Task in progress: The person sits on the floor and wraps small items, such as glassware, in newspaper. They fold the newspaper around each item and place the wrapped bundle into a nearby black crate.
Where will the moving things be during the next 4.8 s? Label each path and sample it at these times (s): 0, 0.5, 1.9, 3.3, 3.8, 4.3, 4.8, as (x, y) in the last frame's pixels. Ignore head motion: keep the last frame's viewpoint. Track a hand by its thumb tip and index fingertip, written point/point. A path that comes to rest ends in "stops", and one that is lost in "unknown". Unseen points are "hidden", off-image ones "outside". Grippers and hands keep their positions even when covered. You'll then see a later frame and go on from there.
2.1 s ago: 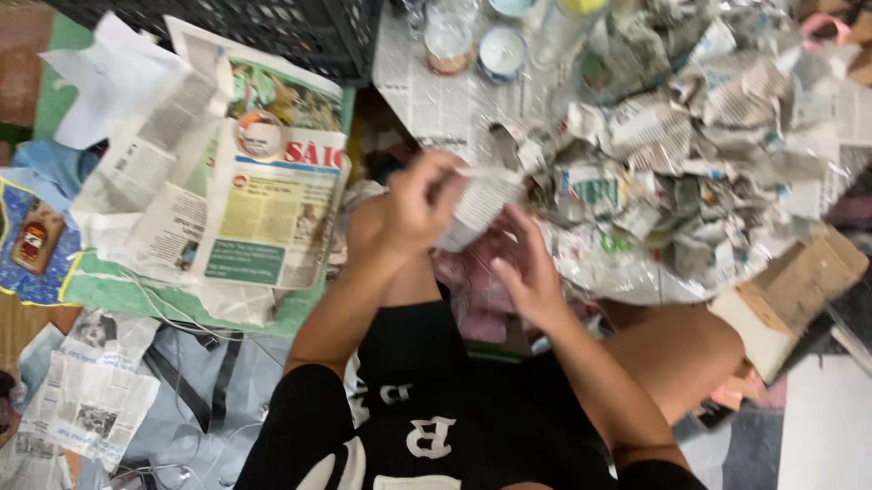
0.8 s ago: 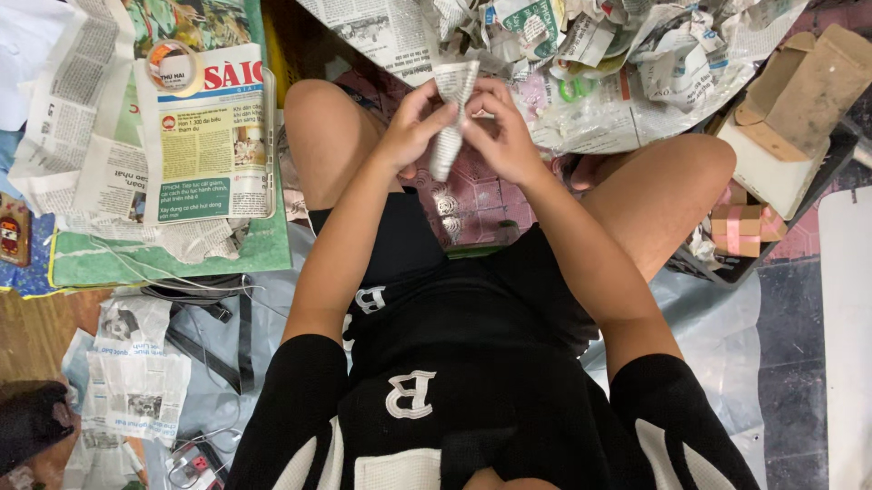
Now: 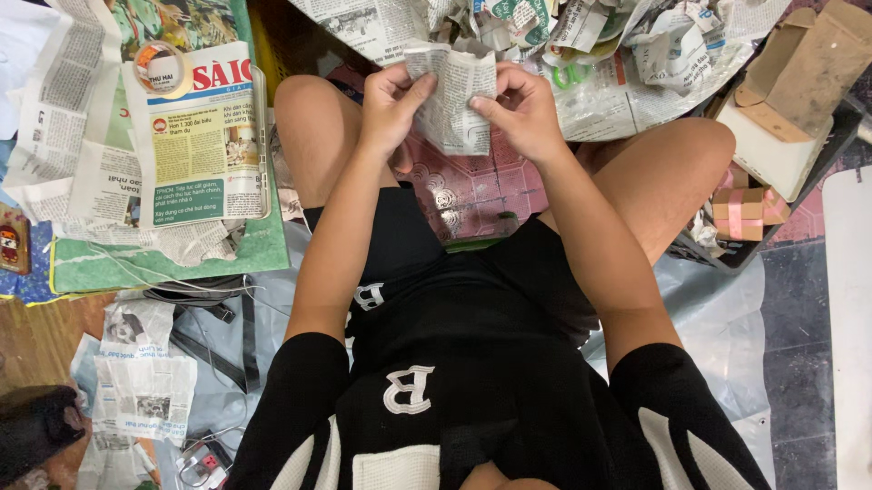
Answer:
newspaper sheet with blue headline and red lettering: (454, 98) (465, 92) (362, 188) (344, 174) (338, 169) (334, 181) (328, 179)
left hand: (431, 79)/(436, 70) (426, 72)/(431, 67) (321, 246)/(317, 230) (406, 190)/(386, 137) (400, 189)/(385, 142) (393, 198)/(400, 190) (332, 232)/(314, 215)
right hand: (477, 101)/(491, 101) (473, 100)/(486, 77) (445, 147)/(446, 125) (411, 42)/(413, 30) unknown

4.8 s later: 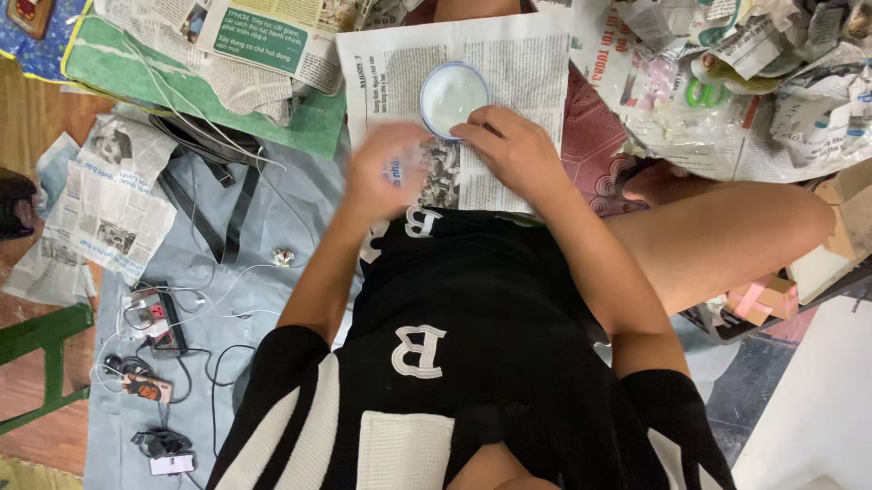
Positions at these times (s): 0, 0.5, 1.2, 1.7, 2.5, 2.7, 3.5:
newspaper sheet with blue headline and red lettering: (456, 109) (443, 123) (490, 125) (444, 137) (452, 160) (438, 156) (431, 156)
small white bowl with blue rim: (454, 99) (449, 116) (452, 119) hidden hidden hidden hidden
left hand: (425, 165)/(417, 138) (361, 90)/(358, 83) (452, 162)/(454, 138) (435, 150)/(443, 130) (444, 104)/(449, 92) (445, 102)/(456, 88) (409, 178)/(431, 172)
right hand: (472, 145)/(457, 131) (460, 161)/(457, 149) (528, 75)/(541, 49) (444, 174)/(450, 135) (520, 175)/(513, 161) (488, 147)/(480, 132) (456, 185)/(451, 129)

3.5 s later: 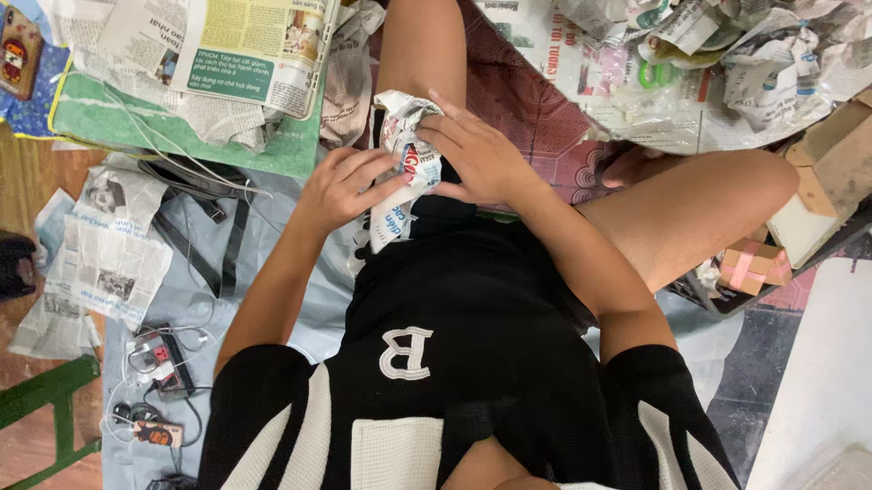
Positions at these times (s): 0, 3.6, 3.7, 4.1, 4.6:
right hand: (431, 186)/(421, 133) (577, 23)/(494, 43) (560, 31)/(489, 48) (539, 29)/(487, 45) (532, 78)/(511, 75)

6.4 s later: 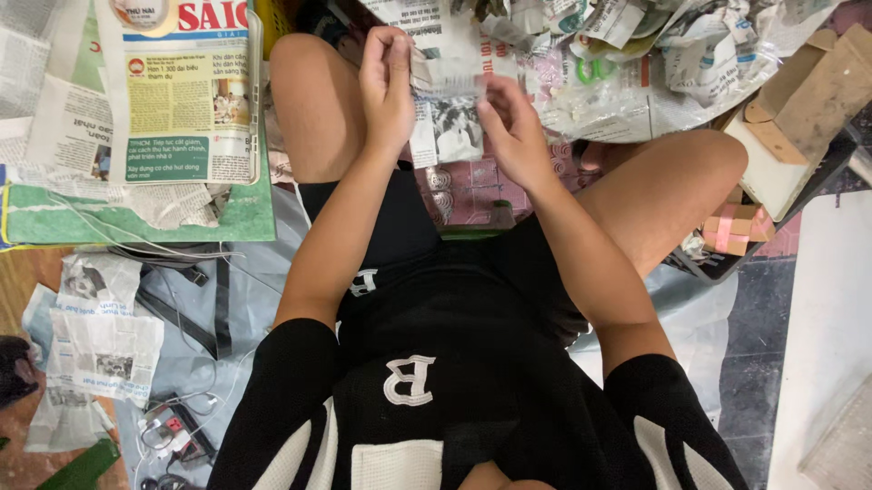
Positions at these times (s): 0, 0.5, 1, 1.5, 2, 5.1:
narrow newspaper sheet with black masthead: (446, 116) (468, 70) (480, 45) (480, 49) (467, 36) (360, 157)
left hand: (402, 42)/(409, 46) (448, 74)/(441, 46) (475, 91)/(471, 65) (474, 89)/(473, 74) (398, 31)/(409, 28) (413, 185)/(403, 138)
right hand: (481, 106)/(478, 87) (482, 97)/(492, 96) (481, 98)/(494, 97) (494, 86)/(500, 84) (540, 57)/(555, 53) (449, 1)/outside

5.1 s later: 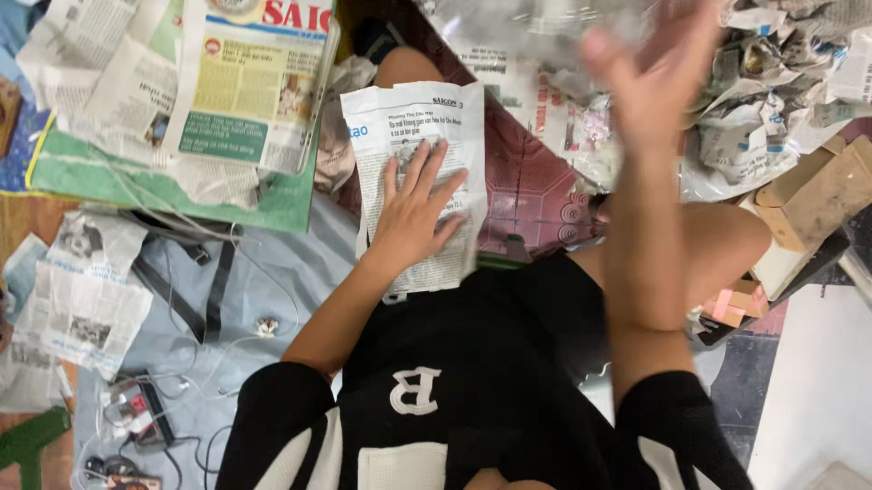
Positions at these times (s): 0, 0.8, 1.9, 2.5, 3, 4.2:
narrow newspaper sheet with black masthead: (416, 184) (419, 206) (419, 191) (413, 177) (413, 176) (412, 159)
tall clear drinking glass: (572, 27) (409, 118) (417, 137) (414, 129) (410, 138) (413, 132)
left hand: (461, 218)/(462, 174) (410, 166)/(399, 144) (399, 170)/(384, 112) (385, 142)/(379, 106) (392, 166)/(375, 138) (410, 157)/(400, 102)
right hand: (553, 67)/outside (441, 140)/(463, 73) (459, 162)/(459, 88) (444, 159)/(458, 95) (450, 162)/(450, 124) (480, 125)/(487, 85)

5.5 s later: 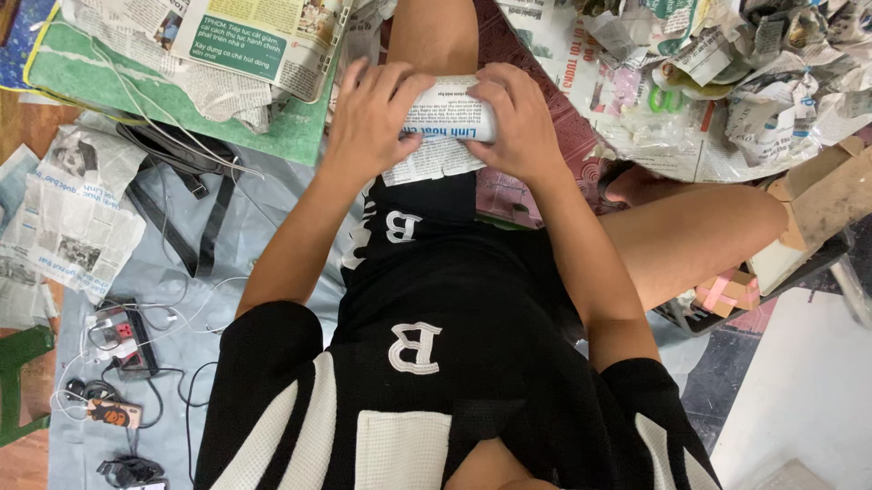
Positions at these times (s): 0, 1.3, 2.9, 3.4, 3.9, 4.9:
narrow newspaper sheet with black masthead: (441, 125) (449, 201) hidden hidden outside outside
tall clear drinking glass: (439, 114) (449, 201) hidden hidden outside outside
left hand: (419, 136)/(427, 80) (427, 222)/(429, 186) unknown
right hand: (462, 140)/(473, 90) (477, 219)/(459, 171) (610, 119)/(613, 85) (601, 116)/(610, 84) (587, 127)/(600, 98) (529, 61)/outside

